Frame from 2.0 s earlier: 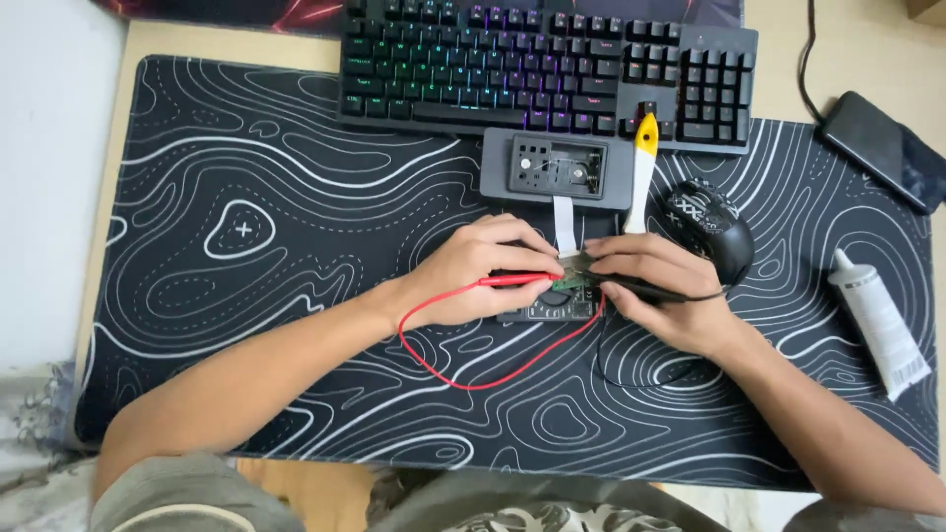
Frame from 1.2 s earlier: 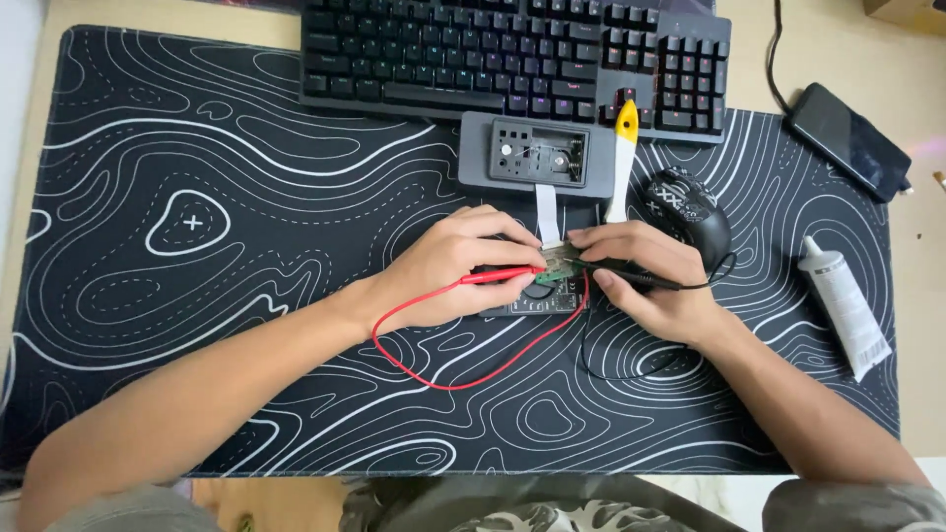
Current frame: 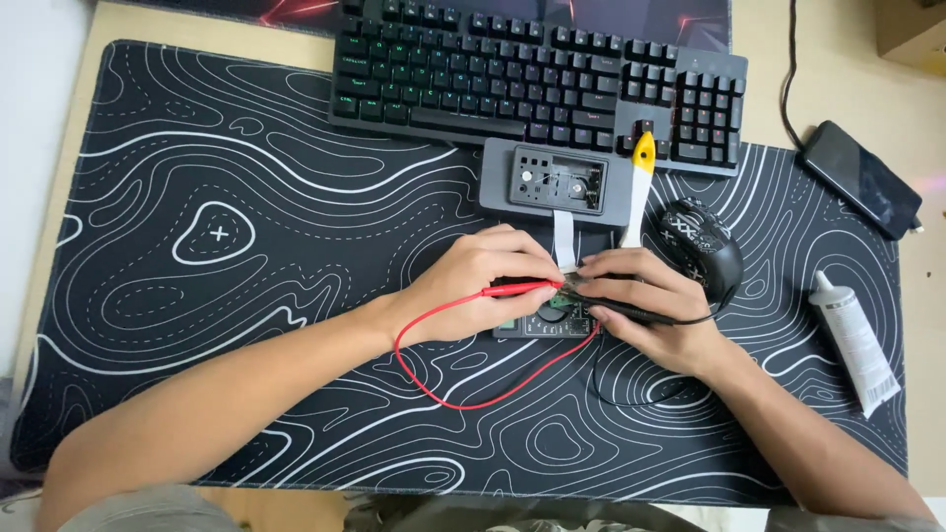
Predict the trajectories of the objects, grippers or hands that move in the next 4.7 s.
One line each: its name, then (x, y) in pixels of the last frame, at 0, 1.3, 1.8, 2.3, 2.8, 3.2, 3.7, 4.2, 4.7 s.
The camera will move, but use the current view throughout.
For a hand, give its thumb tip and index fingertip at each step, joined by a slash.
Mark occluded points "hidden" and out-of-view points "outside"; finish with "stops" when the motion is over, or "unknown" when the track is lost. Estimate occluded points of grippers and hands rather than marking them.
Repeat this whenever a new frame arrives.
black multimeter probe: (621, 307) (632, 306) (627, 309) (629, 305) (633, 304) (638, 299) (634, 302) (647, 302) (652, 304)
right hand: (591, 305)/(581, 290) (599, 303)/(589, 292) (593, 304)/(582, 291) (597, 303)/(587, 291) (598, 301)/(592, 289) (601, 299)/(593, 286) (601, 301)/(593, 289) (610, 295)/(604, 285) (618, 292)/(613, 284)

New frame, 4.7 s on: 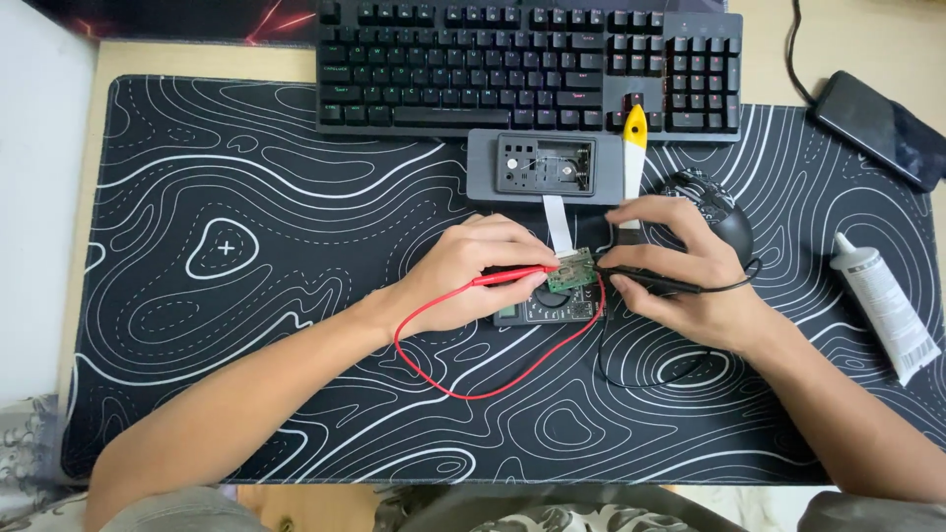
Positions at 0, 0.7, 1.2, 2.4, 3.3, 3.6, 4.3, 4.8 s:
black multimeter probe: (650, 281) (651, 279) (642, 279) (639, 276) (619, 310) (610, 314) (626, 297) (635, 283)
right hand: (615, 271)/(609, 264) (612, 274)/(603, 264) (602, 272)/(591, 263) (601, 263)/(593, 249) (571, 303)/(579, 262) (560, 325)/(576, 268) (577, 300)/(580, 264) (591, 273)/(582, 253)

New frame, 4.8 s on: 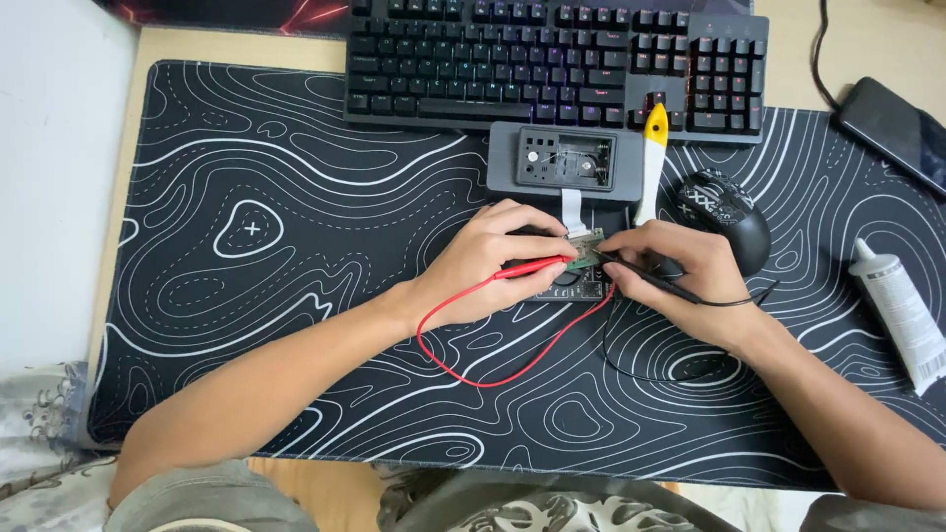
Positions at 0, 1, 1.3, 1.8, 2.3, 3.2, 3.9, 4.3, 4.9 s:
black multimeter probe: (650, 278) (667, 253) (664, 253) (658, 266) (656, 267) (649, 265) (655, 259) (675, 271) (639, 241)
right hand: (607, 266)/(599, 246) (618, 252)/(613, 242) (613, 253)/(609, 242) (612, 262)/(608, 247) (614, 261)/(612, 240) (618, 261)/(608, 251) (617, 257)/(612, 245) (637, 254)/(625, 241) (621, 237)/(651, 208)

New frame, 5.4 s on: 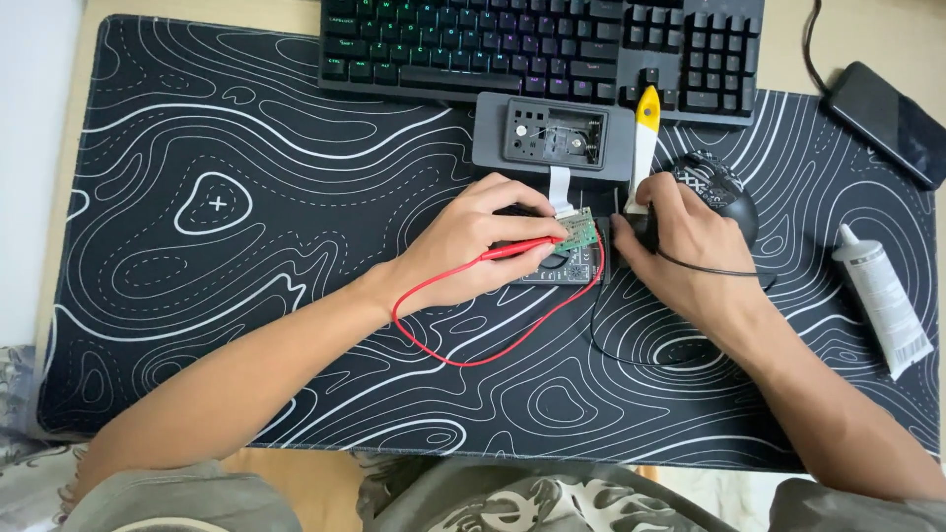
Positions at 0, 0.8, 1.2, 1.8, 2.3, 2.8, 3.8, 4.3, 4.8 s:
black multimeter probe: (636, 231) (658, 233) stops
right hand: (617, 224)/(644, 201) (615, 243)/(616, 225) (611, 242)/(612, 220) (612, 239)/(613, 219) stops

